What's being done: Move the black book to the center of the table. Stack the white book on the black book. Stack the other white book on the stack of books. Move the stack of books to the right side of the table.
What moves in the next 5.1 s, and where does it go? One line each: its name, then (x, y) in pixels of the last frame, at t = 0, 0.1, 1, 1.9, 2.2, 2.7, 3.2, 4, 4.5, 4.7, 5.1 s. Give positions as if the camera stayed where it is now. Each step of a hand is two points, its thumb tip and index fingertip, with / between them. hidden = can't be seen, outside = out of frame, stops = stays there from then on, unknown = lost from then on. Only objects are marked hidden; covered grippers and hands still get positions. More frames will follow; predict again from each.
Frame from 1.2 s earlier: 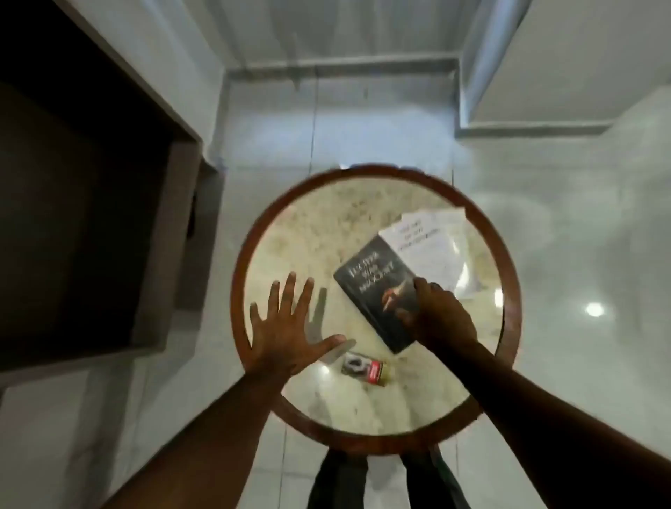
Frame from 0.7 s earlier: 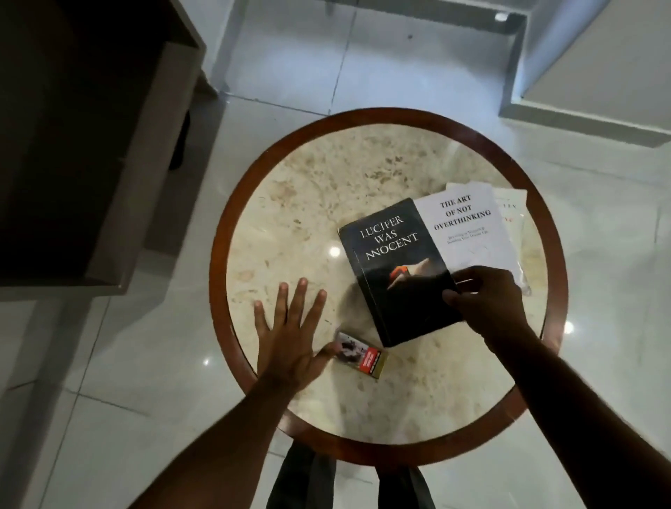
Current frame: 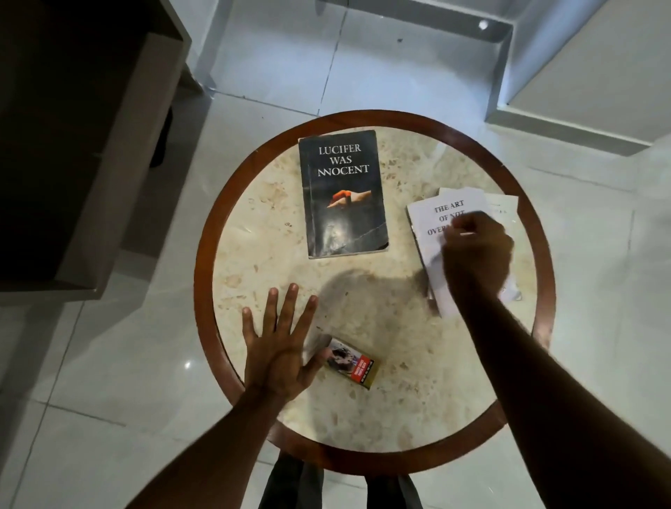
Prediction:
black book "Lucifer Was Innocent": (343, 194) (343, 194) (343, 194) (343, 194) (343, 194) (343, 194) (347, 251) (352, 154) (355, 163) (443, 148) (487, 180)
white book "The Art of Not Overthinking": (457, 250) (456, 251) (417, 171) (350, 193) (350, 193) hidden hidden (355, 170) (352, 175) (438, 159) hidden
white book "Don't Believe Everything You Think": (501, 215) (501, 215) (501, 215) (465, 249) (479, 214) (339, 189) (339, 190) (355, 204) (357, 215) (434, 221) (477, 242)
left hand: (327, 344)/(310, 297) (323, 339)/(309, 300) (307, 330)/(305, 295) (306, 331)/(306, 297) (305, 332)/(306, 295) (309, 332)/(309, 296) (301, 152)/(305, 176) (326, 213)/(298, 179) (317, 214)/(301, 188) (387, 215)/(381, 198) (446, 225)/(426, 222)
right hand: (445, 229)/(453, 222) (465, 266)/(492, 237) (448, 210)/(445, 209) (448, 283)/(481, 292) (475, 244)/(476, 245) (369, 214)/(369, 209) (380, 170)/(377, 190) (386, 195)/(394, 164) (403, 219)/(396, 193) (476, 218)/(475, 200) (502, 231)/(501, 232)

